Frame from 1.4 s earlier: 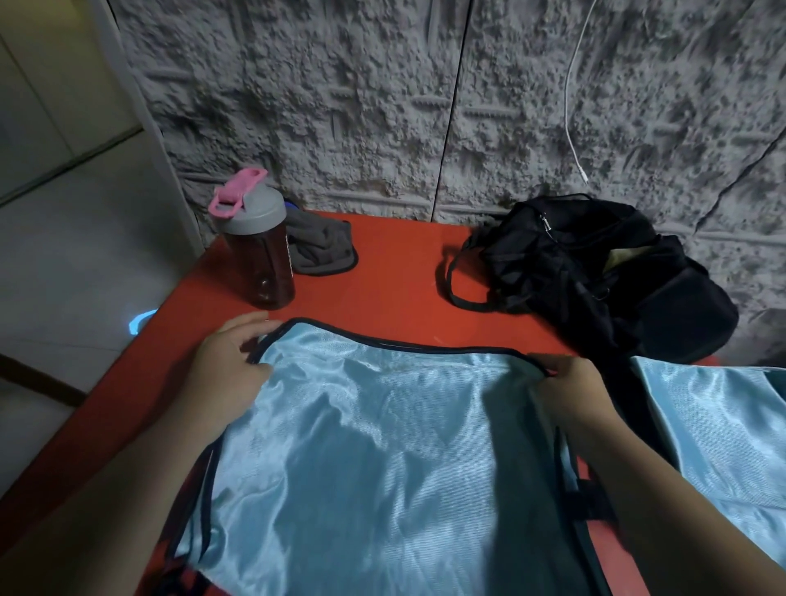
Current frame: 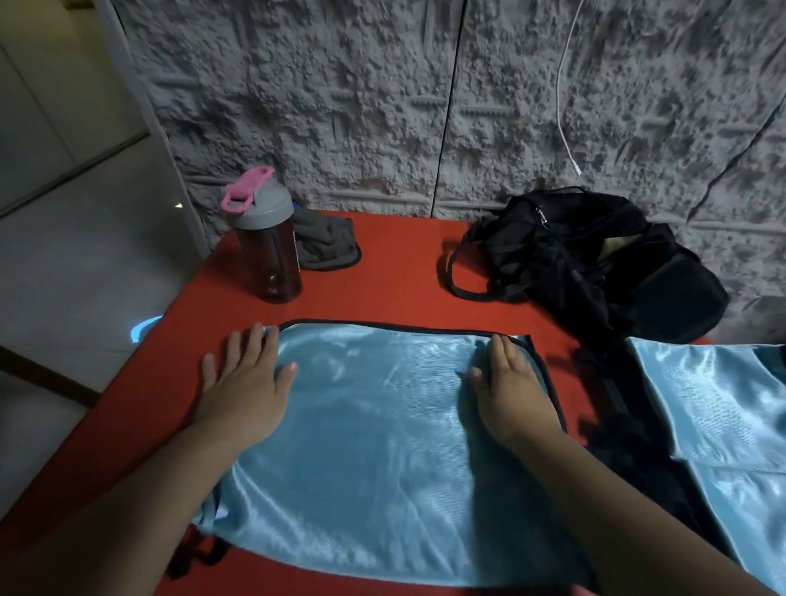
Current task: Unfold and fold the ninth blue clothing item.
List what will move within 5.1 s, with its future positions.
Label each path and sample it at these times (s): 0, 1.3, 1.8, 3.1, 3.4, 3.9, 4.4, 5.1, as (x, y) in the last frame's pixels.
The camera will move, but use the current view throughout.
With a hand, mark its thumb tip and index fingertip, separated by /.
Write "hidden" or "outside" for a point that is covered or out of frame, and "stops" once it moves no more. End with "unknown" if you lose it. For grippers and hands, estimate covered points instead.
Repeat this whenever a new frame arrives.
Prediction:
light blue satin vest with black trim: (383, 445) (402, 460) (395, 458) (389, 475) (390, 468) (393, 478) (390, 473) (392, 464)
left hand: (286, 361)/(267, 327) (212, 562)/(233, 507) (166, 541)/(191, 453) (177, 562)/(173, 554) (147, 553)/(184, 531) (256, 528)/(272, 504) (279, 538)/(233, 466) (285, 437)/(264, 402)
right hand: (474, 368)/(497, 336) (575, 554)/(582, 574) (626, 580)/(590, 556) outside/(585, 560) (626, 586)/outside (541, 539)/(517, 492) (510, 551)/(543, 484) (492, 454)/(511, 420)

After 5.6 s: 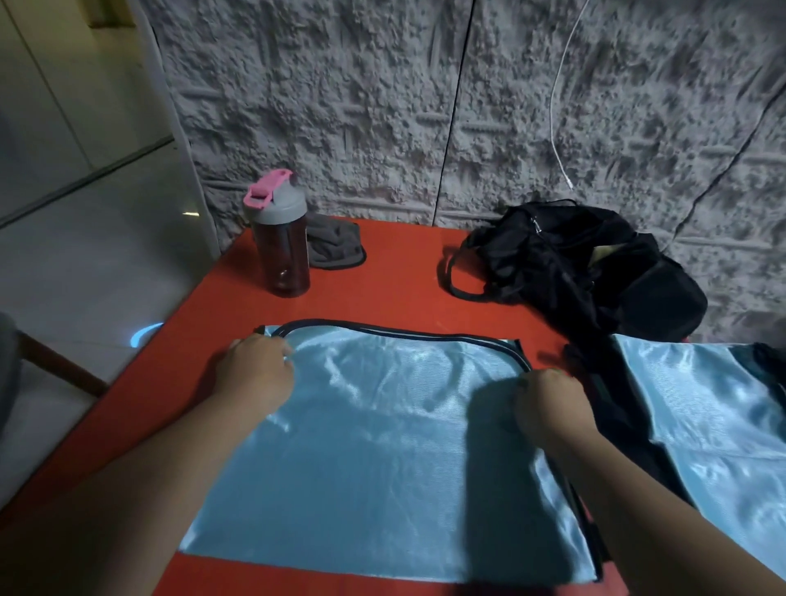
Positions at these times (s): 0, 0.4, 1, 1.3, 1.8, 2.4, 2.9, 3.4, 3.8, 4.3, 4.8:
light blue satin vest with black trim: (393, 442) (391, 445) (391, 442) (387, 437) (388, 437) (389, 441) (392, 443) (393, 441) (391, 439) (385, 438) (368, 401)
left hand: (281, 361)/(292, 350) (271, 356)/(288, 346) (310, 358)/(314, 337) (372, 375)/(363, 337) (365, 378)/(351, 339) (299, 447)/(285, 389) (301, 439)/(270, 388) (340, 396)/(326, 352) (332, 403)/(309, 359) (210, 514)/(185, 480) (207, 487)/(208, 458)
right hand: (526, 389)/(524, 397) (513, 382)/(515, 398) (490, 372)/(495, 353) (415, 382)/(430, 348) (428, 398)/(447, 353) (506, 483)/(529, 430) (506, 484)/(531, 431) (445, 432)/(463, 381) (482, 417)/(508, 385) (367, 461)/(360, 421) (234, 372)/(247, 356)

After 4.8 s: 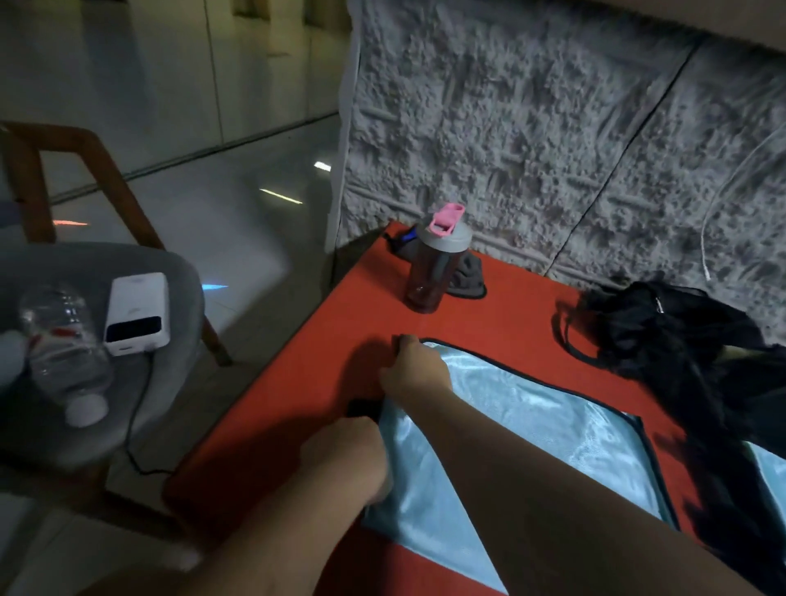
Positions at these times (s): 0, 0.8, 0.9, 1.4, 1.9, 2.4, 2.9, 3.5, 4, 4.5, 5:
light blue satin vest with black trim: (516, 436) (516, 482) (526, 481) (567, 490) (581, 493) (592, 502) (594, 503) (573, 494) (582, 492) (575, 505) (551, 496)
left hand: (369, 469)/(362, 442) (448, 472)/(440, 443) (482, 472)/(476, 446) (669, 538)/(674, 510) outside (595, 523)/(583, 453) (617, 526)/(574, 450) (575, 513)/(573, 460) (598, 574)/(597, 490) (606, 493)/(580, 424) (557, 444)/(557, 398)
right hand: (387, 371)/(397, 359) (434, 369)/(443, 368) (462, 361)/(464, 359) (623, 427)/(610, 421) (672, 465)/(661, 462) (606, 505)/(618, 467) (615, 504)/(638, 474) (605, 499)/(648, 474) (591, 549)/(606, 495) (600, 478)/(609, 429) (566, 427)/(578, 399)

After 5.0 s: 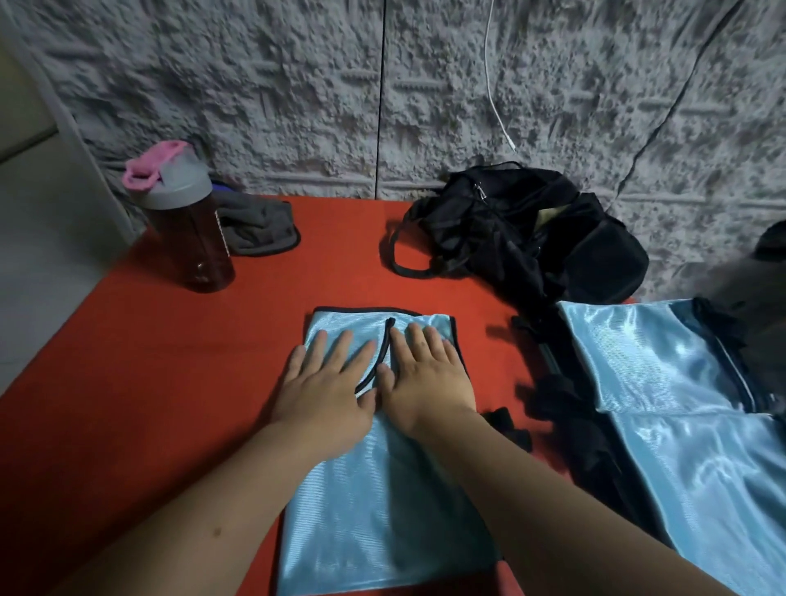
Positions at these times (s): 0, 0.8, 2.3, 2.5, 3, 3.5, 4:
left hand: (373, 385)/(371, 332) (363, 348)/(340, 311) (369, 454)/(354, 383) (357, 509)/(352, 424) (296, 554)/(276, 458) (329, 590)/(327, 586) (316, 576)/(326, 540)
right hand: (383, 361)/(399, 323) (399, 340)/(421, 305) (417, 504)/(445, 421) (417, 504)/(445, 420) (435, 497)/(449, 423) outside/(433, 550) (479, 557)/(467, 535)

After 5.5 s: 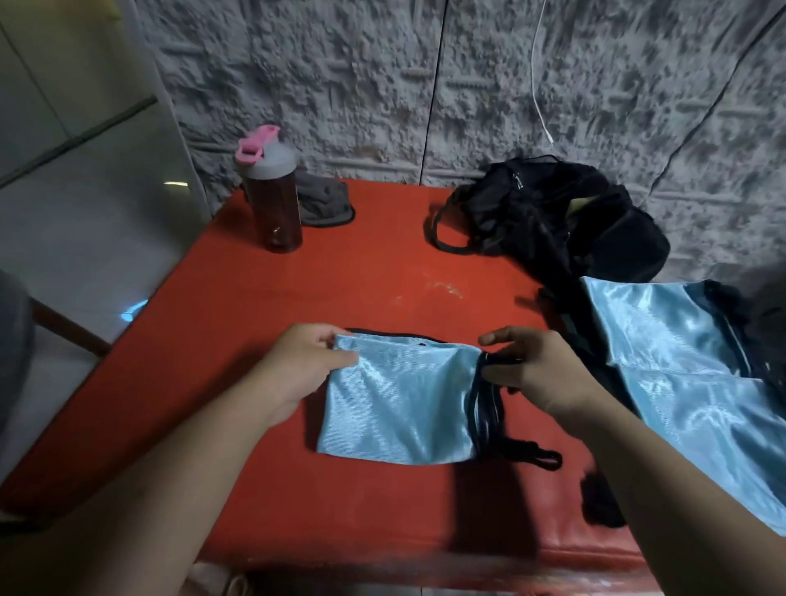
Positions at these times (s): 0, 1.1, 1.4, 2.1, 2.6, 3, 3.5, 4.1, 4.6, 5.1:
light blue satin vest with black trim: (408, 399) (410, 393) (408, 393) (409, 394) (403, 391) (407, 395) (407, 394) (615, 396) (673, 440) (693, 437)
left hand: (353, 361)/(361, 349) (346, 371)/(356, 330) (337, 397)/(359, 334) (398, 379)/(386, 357) (372, 361)/(358, 320) (353, 378)/(336, 386) (364, 381)/(360, 362) (611, 420)/(619, 344) (676, 452)/(667, 382) (533, 389)/(532, 364)
right hand: (487, 376)/(480, 350) (474, 337)/(488, 320) (473, 335)/(492, 319) (422, 387)/(440, 344) (440, 365)/(457, 321) (450, 382)/(484, 386) (461, 383)/(478, 384) (731, 385)/(737, 348) outside (647, 393)/(695, 362)

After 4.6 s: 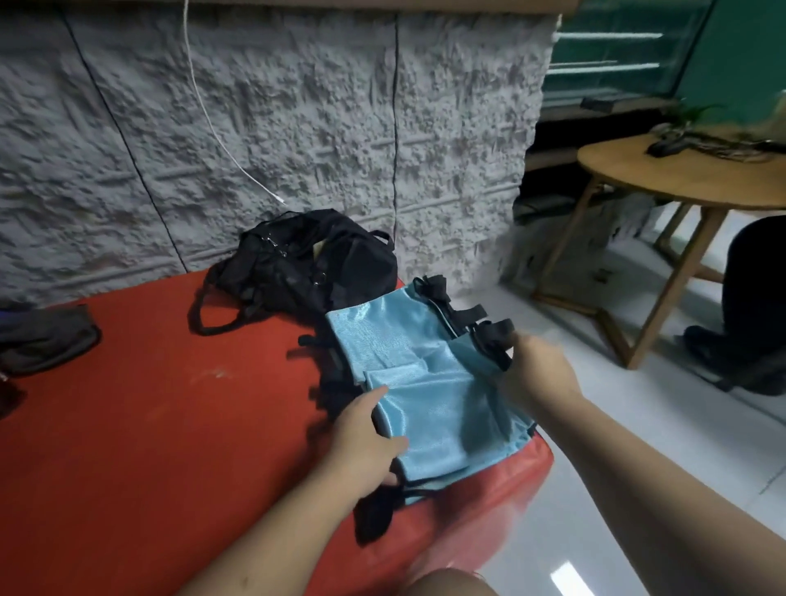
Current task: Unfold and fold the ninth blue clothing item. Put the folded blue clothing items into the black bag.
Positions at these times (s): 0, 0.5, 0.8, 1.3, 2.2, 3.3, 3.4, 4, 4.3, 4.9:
light blue satin vest with black trim: (452, 412) (461, 402) (480, 398) stops
black duffel bag with yellow lining: (307, 264) (307, 264) (307, 264) (298, 268) (128, 404) (168, 437) (167, 438) (172, 443) (165, 430) (142, 448)
left hand: (407, 440)/(391, 382) (267, 455)/(265, 429) (251, 413)/(246, 388) (138, 344)/(157, 338) (67, 390)/(83, 393) (135, 467)/(120, 470) (135, 473)/(100, 493) (145, 474)/(136, 446) (117, 507)/(82, 464) (122, 482)/(100, 445)
right hand: (501, 373)/(498, 348) (379, 399)/(413, 352) (358, 363)/(390, 330) (294, 325)/(305, 318) (176, 513)/(197, 511) (231, 400)/(231, 394) (238, 393)/(238, 389) (254, 439)/(223, 393) (280, 384)/(264, 355) (171, 459)/(223, 424)

